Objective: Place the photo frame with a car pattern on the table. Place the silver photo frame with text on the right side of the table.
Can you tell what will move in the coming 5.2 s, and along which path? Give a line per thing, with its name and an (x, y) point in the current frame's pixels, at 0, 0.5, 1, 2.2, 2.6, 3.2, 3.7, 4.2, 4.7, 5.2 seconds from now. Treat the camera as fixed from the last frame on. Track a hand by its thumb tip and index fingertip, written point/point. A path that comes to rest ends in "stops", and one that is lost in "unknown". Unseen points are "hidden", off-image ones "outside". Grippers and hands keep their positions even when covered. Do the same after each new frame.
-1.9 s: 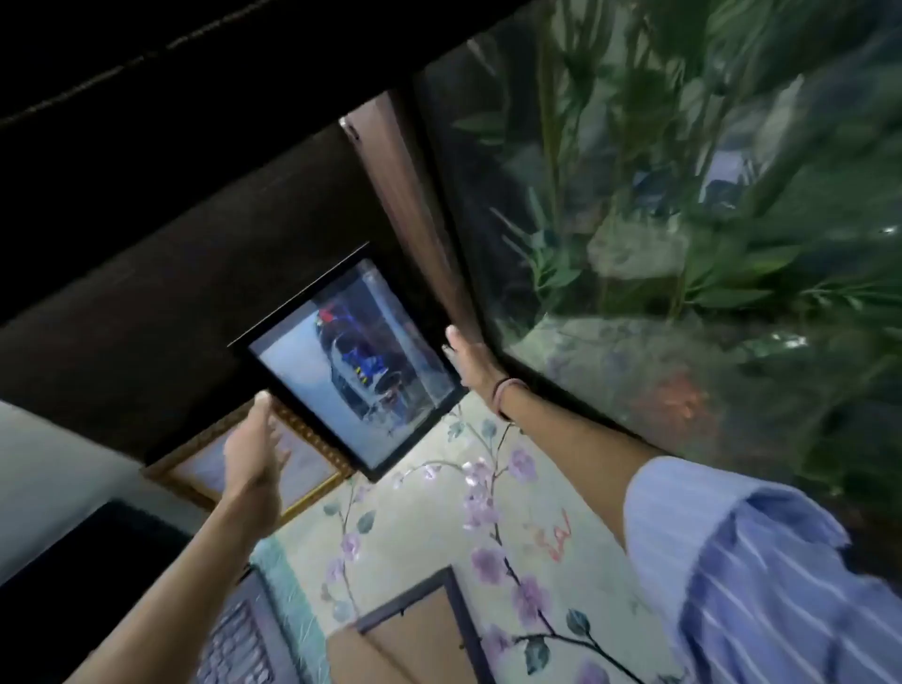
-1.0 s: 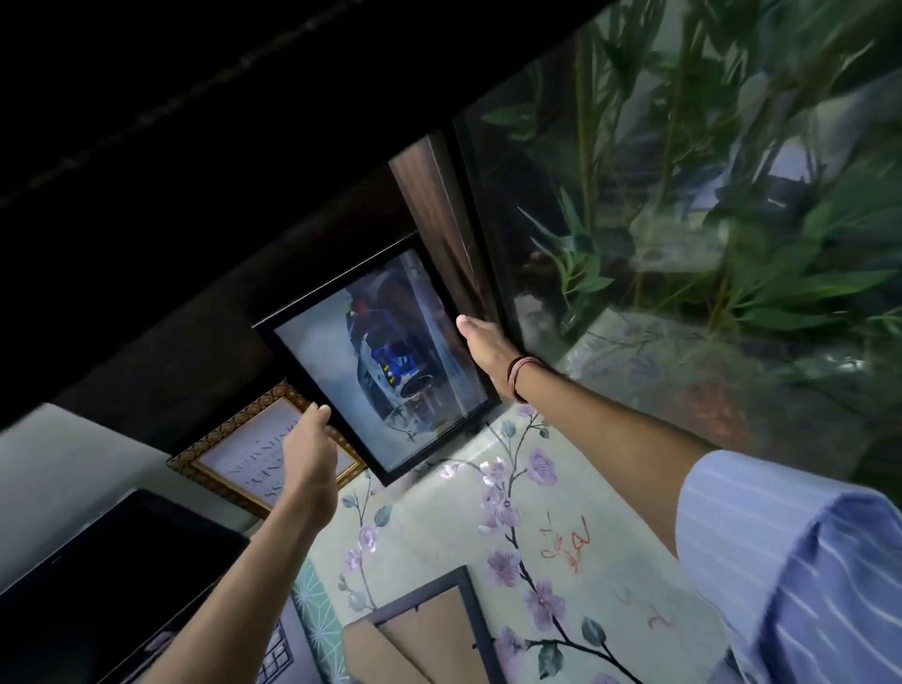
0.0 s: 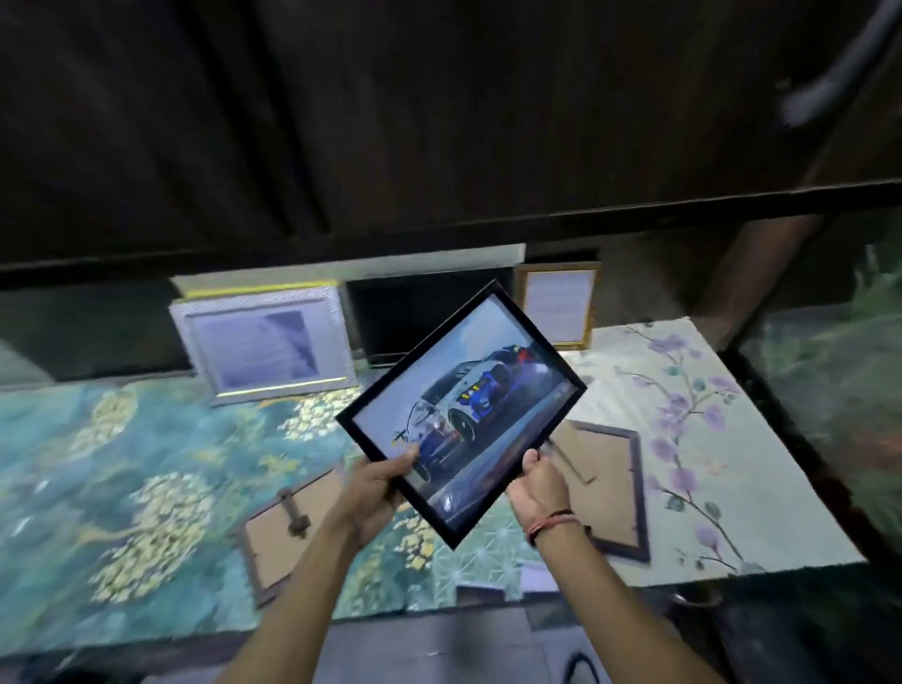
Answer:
black photo frame with car picture: (462, 409) (311, 474) (280, 458) (266, 472) stops
silver photo frame with Small Steps text: (265, 343) (265, 343) (265, 343) (284, 345) (292, 344) (289, 357) (435, 377) (574, 365) (660, 351) (660, 321)
left hand: (423, 459)/(420, 460) (233, 502)/(242, 494) (190, 496)/(184, 484) (192, 401)/(180, 397) (201, 382)/(197, 367) (156, 396)/(166, 369) (323, 335)/(332, 326) (555, 280)/(542, 291) (698, 264)/(695, 262) (657, 285)/(659, 299)
right hand: (550, 438)/(522, 450) (428, 432)/(425, 431) (368, 450)/(370, 458) (317, 362)/(334, 356) (328, 353)/(320, 342) (331, 369)/(325, 354) (498, 415)/(497, 418) (697, 414)/(711, 413) (763, 341)/(751, 335) (765, 301)/(759, 294)

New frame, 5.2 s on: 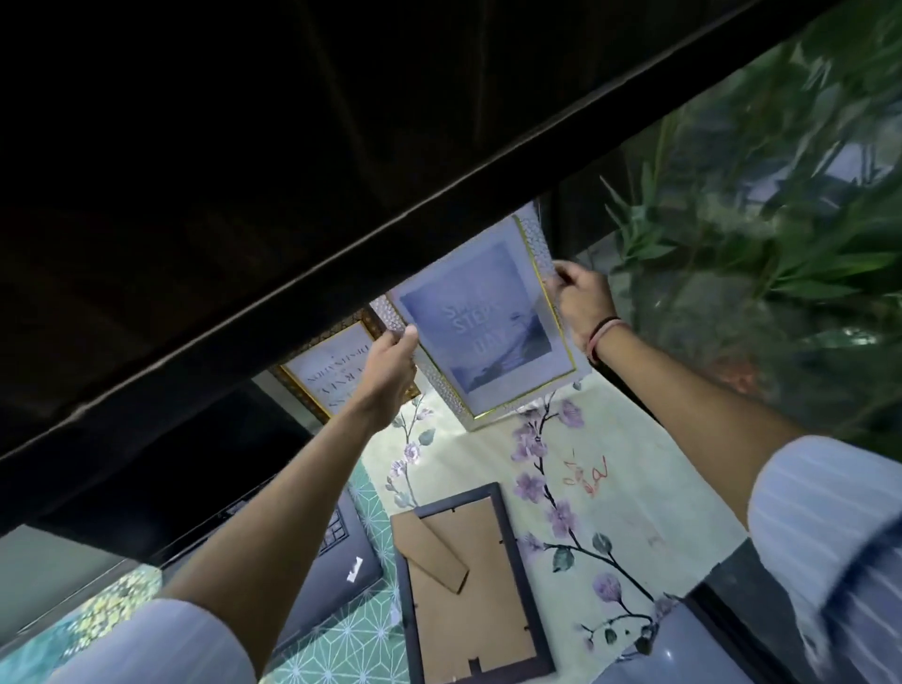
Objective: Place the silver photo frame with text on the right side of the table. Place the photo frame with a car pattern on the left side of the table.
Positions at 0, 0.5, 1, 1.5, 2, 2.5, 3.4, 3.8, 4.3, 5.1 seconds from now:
black photo frame with car picture: outside outside outside outside outside outside outside outside (22, 606) (79, 559)
silver photo frame with Small Steps text: (482, 322) (439, 282) (437, 279) (437, 277) (472, 320) stops
left hand: (412, 328)/(429, 337) (386, 347)/(396, 320) (388, 345)/(398, 317) (395, 345)/(398, 306) (332, 388)/(322, 360) (238, 567)/(237, 556) outside outside outside outside
right hand: (547, 279)/(539, 271) (509, 246)/(511, 245) (498, 254)/(495, 222) (498, 272)/(495, 226) (431, 401)/(430, 383) (320, 534)/(315, 528) outside (113, 665)/(92, 662) (104, 600)/(89, 567) (86, 609)/(113, 539)

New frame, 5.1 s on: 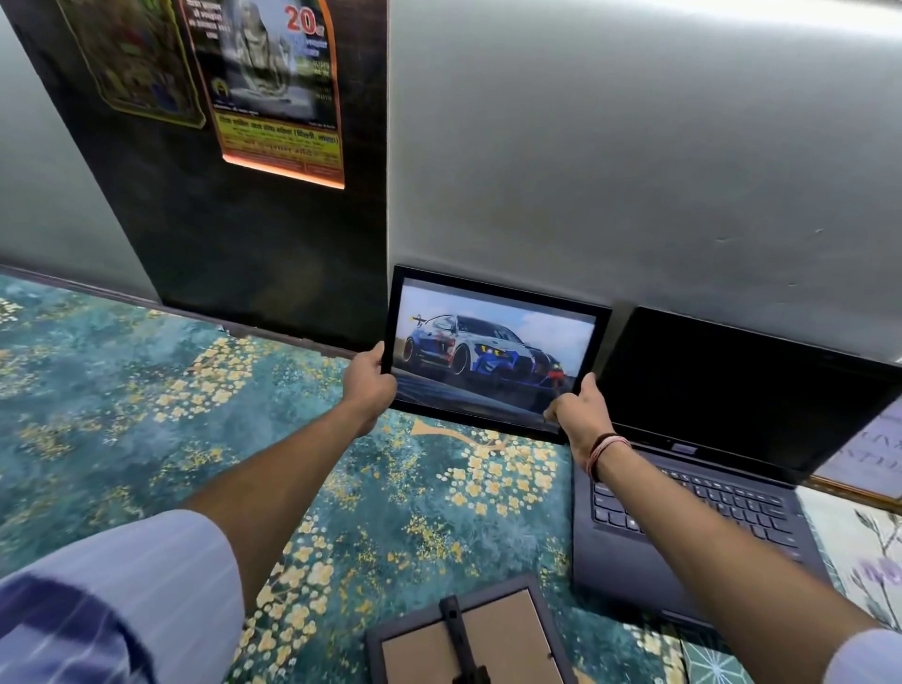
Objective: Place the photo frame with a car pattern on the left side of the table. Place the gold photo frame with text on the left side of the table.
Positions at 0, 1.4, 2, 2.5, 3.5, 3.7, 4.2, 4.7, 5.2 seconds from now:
ornate gold photo frame with Success text: (867, 458) (867, 458) (867, 458) (867, 458) (876, 429) (878, 437) outside (820, 511) (476, 447)
left hand: (380, 394)/(383, 351) (433, 436)/(412, 390) (762, 535)/(730, 475) outside (880, 471)/(821, 411) (881, 474)/(814, 407) outside (779, 520)/(796, 531) (425, 541)/(427, 532)
right hand: (552, 412)/(588, 376) (550, 450)/(574, 417) outside/(900, 540) outside outside outside outside outside (588, 482)/(575, 474)

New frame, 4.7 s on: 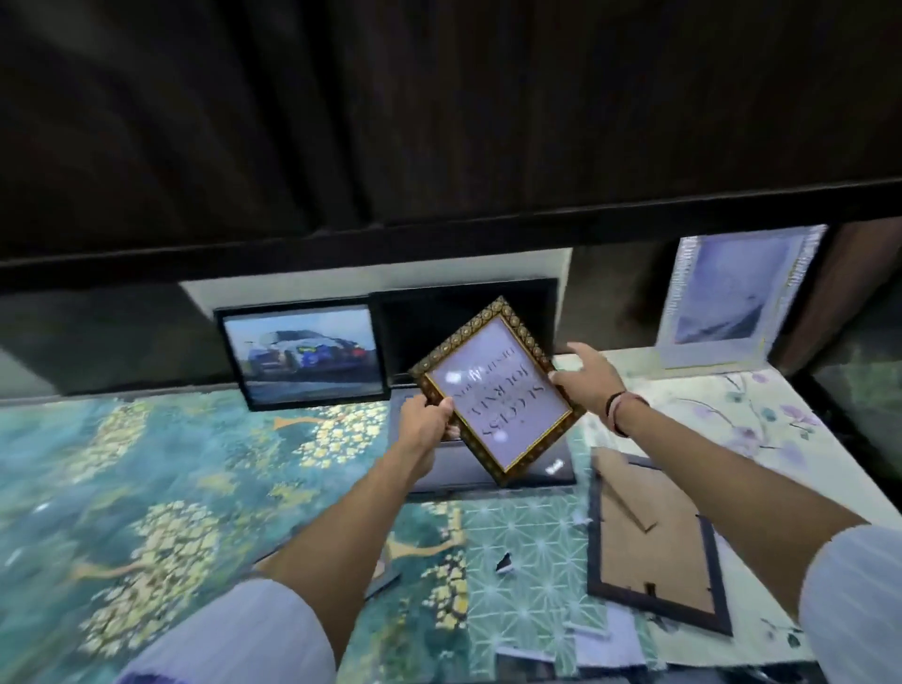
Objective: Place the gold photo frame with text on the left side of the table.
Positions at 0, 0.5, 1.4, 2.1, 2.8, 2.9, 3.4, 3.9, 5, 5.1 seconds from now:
ornate gold photo frame with Success text: (498, 389) (266, 423) (168, 421) (184, 375) (204, 370) (209, 368) (207, 367) (206, 366) (195, 376) (195, 376)
left hand: (448, 404)/(452, 407) (233, 492)/(240, 487) (101, 452)/(108, 443) (123, 394)/(134, 387) (149, 389)/(154, 378) (151, 391)/(154, 375) (145, 395)/(124, 369) (151, 403)/(127, 373) (324, 500)/(334, 489) (382, 522)/(376, 509)
right hand: (551, 376)/(561, 356) (307, 421)/(288, 419) (161, 363)/(189, 353) (203, 378)/(201, 350) (202, 394)/(222, 359) (200, 394)/(222, 358) (191, 391)/(219, 358) (197, 390)/(216, 357) (371, 483)/(395, 472) (430, 506)/(453, 496)

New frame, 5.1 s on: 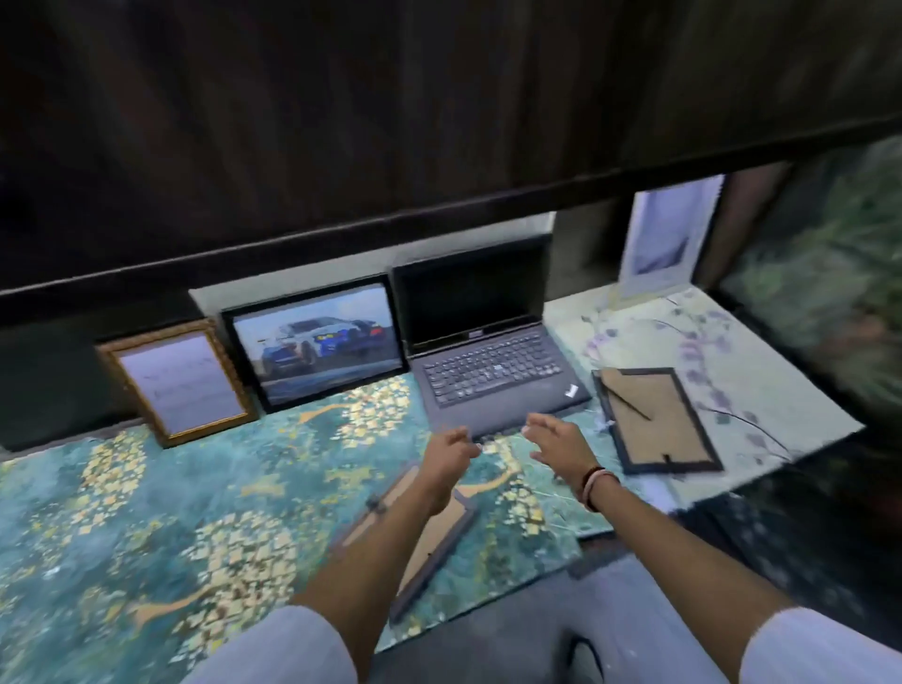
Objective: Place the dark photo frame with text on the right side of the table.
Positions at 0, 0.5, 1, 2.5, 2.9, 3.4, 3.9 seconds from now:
dark photo frame with Stay Focused text: (655, 419) (680, 408) (707, 385) (722, 344) stops
left hand: (479, 456)/(474, 445) (643, 458)/(651, 457) (643, 412)/(637, 405) (631, 326)/(655, 351) (634, 337)/(655, 348) (626, 405)/(635, 396) (627, 390)/(635, 384)
right hand: (520, 431)/(526, 422) (723, 438)/(725, 431) (733, 403)/(719, 396) (733, 337)/(720, 341) (728, 349)/(711, 345) (721, 397)/(710, 388) (718, 396)/(710, 387)

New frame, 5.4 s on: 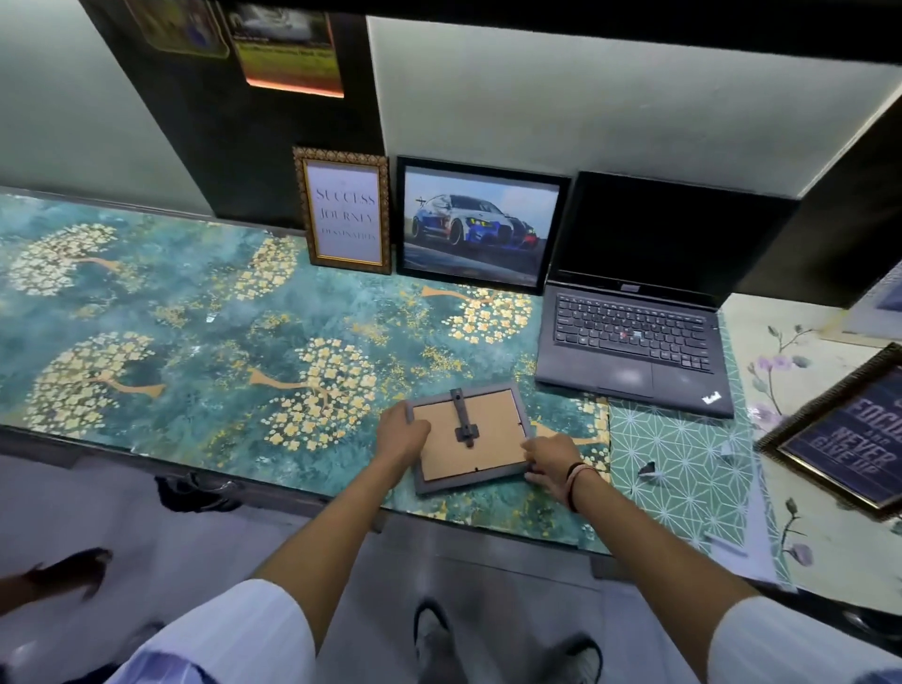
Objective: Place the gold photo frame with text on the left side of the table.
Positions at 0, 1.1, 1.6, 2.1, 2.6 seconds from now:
small gold photo frame with Great Things text: (469, 437) (474, 444) (473, 399) (459, 366) (459, 366)
left hand: (423, 431)/(415, 427) (457, 412)/(461, 419) (432, 371)/(437, 384) (386, 368)/(416, 383) (400, 386)/(419, 393)
right hand: (522, 447)/(528, 450) (541, 493)/(537, 462) (529, 404)/(518, 394) (506, 365)/(514, 353) (517, 403)/(530, 375)

